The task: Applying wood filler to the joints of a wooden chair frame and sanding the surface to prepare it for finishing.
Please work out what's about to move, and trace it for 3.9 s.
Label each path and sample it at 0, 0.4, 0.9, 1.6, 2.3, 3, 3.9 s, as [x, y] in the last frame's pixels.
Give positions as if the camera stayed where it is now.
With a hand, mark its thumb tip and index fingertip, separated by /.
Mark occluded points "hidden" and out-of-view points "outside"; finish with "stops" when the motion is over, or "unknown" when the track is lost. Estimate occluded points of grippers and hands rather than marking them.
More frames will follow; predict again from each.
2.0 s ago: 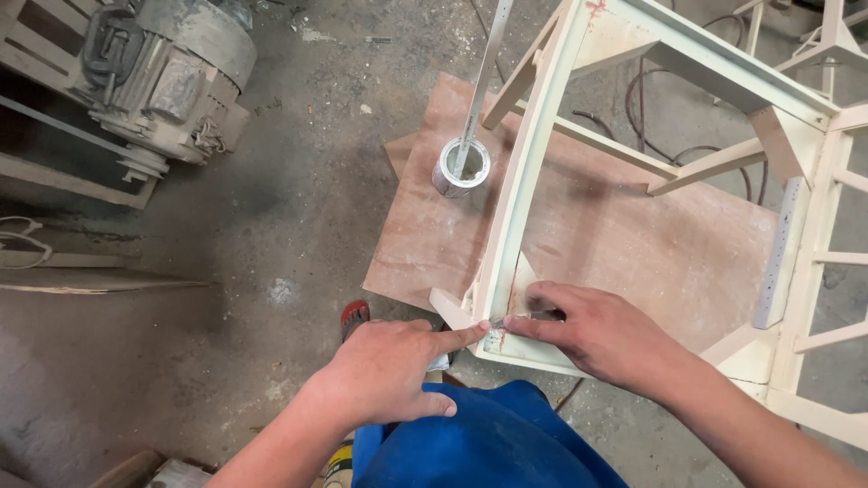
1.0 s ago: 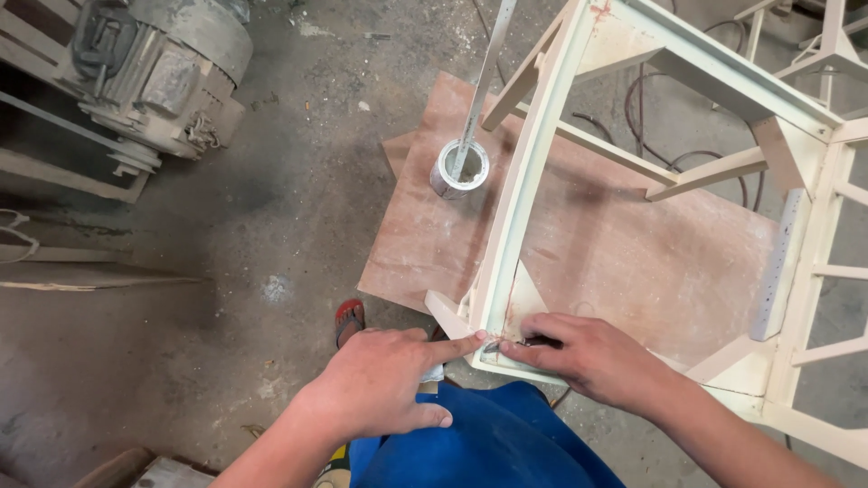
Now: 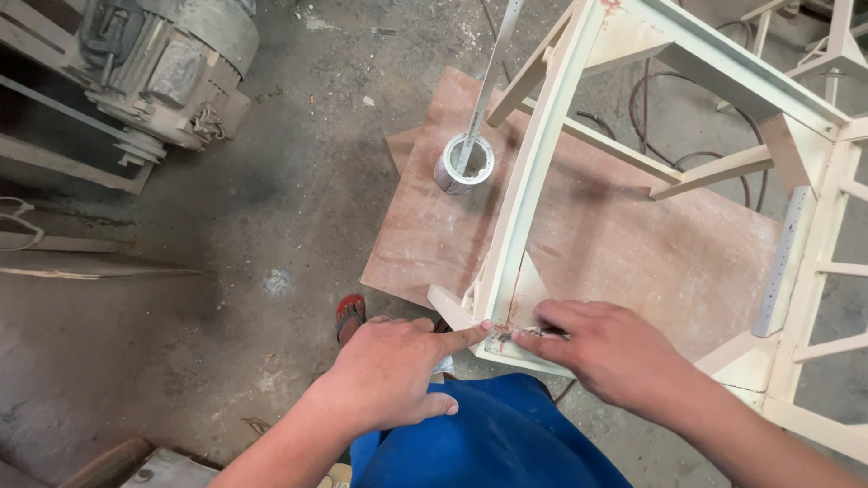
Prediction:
small metal putty knife with dark handle: [537, 332] [552, 356] [548, 340] [589, 354] [553, 299] [527, 339] [547, 350]
left hand: [459, 411]/[490, 326] [457, 410]/[491, 327] [458, 407]/[490, 326] [457, 406]/[489, 324] [449, 409]/[485, 340] [439, 404]/[487, 333] [443, 406]/[484, 345]
right hand: [567, 347]/[513, 343] [565, 372]/[524, 356] [571, 369]/[533, 345] [618, 382]/[576, 356] [558, 308]/[539, 282] [543, 368]/[518, 339] [553, 367]/[525, 343]

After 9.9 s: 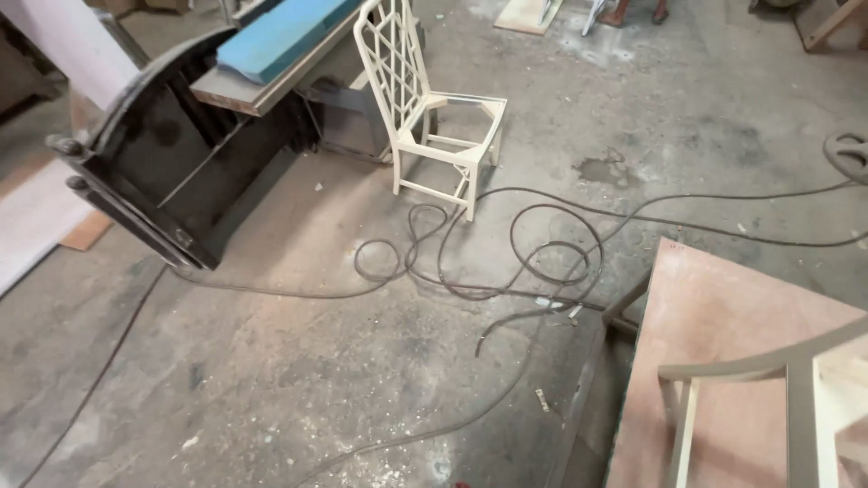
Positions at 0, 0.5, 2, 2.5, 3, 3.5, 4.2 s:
small metal putty knife with dark handle: hidden hidden [558, 28] outside outside outside [503, 17]
small flat palette with wood filler: hidden [365, 337] [534, 44] outside outside outside [512, 47]

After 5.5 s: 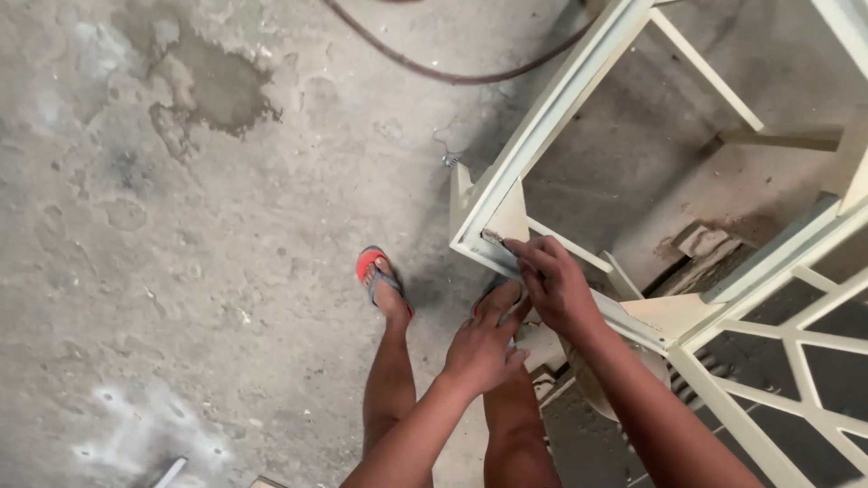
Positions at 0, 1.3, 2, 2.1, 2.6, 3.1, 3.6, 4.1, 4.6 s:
small metal putty knife with dark handle: [503, 244] [491, 250] [497, 260] [499, 249] [500, 247] [497, 253] [494, 254] [505, 257] [507, 250]
left hand: [532, 352]/[522, 318] [463, 313]/[465, 254] [460, 319]/[462, 254] stops
right hand: [523, 264]/[508, 248] [498, 273]/[492, 252] [514, 278]/[500, 261] [518, 275]/[504, 259] [524, 274]/[510, 256] [513, 270]/[497, 254] [517, 272]/[500, 257] [522, 282]/[506, 266] [529, 278]/[513, 260]

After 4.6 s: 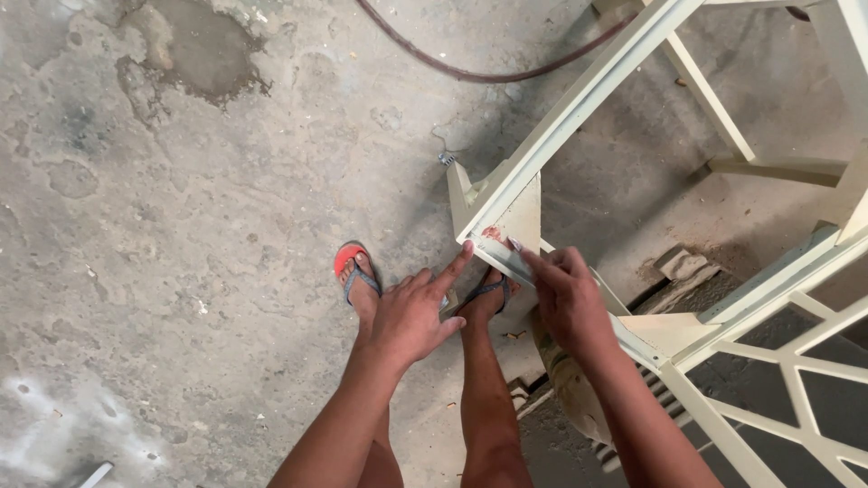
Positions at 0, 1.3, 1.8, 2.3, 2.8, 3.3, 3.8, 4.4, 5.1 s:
small metal putty knife with dark handle: [515, 248] [501, 248] [525, 227] [523, 219] [530, 193] [508, 243] [488, 264] [522, 225] [514, 227]
left hand: [462, 322]/[469, 245] [460, 320]/[468, 245] [458, 322]/[469, 244] [458, 324]/[468, 244] [459, 326]/[469, 244] [454, 332]/[468, 244] [438, 342]/[468, 246] [444, 343]/[468, 245] [446, 340]/[469, 244]
right hand: [536, 279]/[520, 259] [527, 263]/[507, 246] [546, 236]/[529, 228] [533, 223]/[515, 227] [535, 200]/[527, 209] [508, 258]/[513, 232] [483, 276]/[491, 253] [545, 246]/[524, 229] [526, 258]/[508, 239]

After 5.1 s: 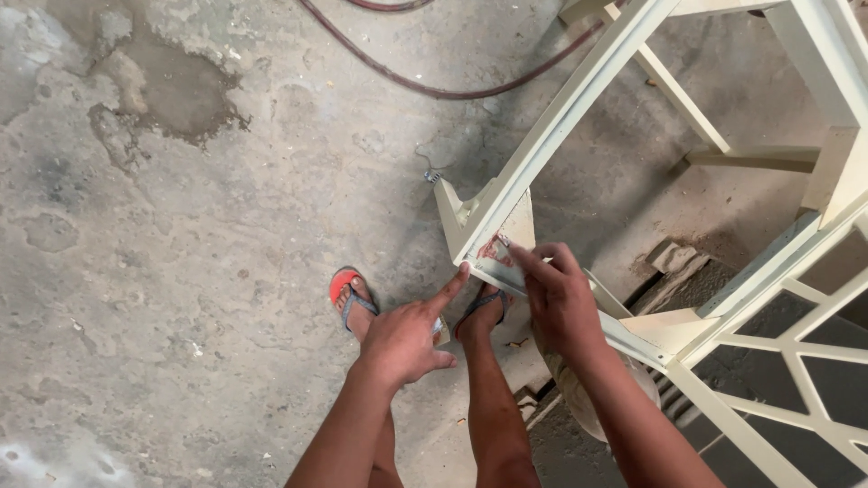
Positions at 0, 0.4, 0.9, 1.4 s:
small metal putty knife with dark handle: [509, 245] [496, 270] [499, 269] [491, 268]
right hand: [524, 274]/[504, 257] [518, 284]/[497, 269] [519, 285]/[498, 266] [512, 286]/[488, 269]

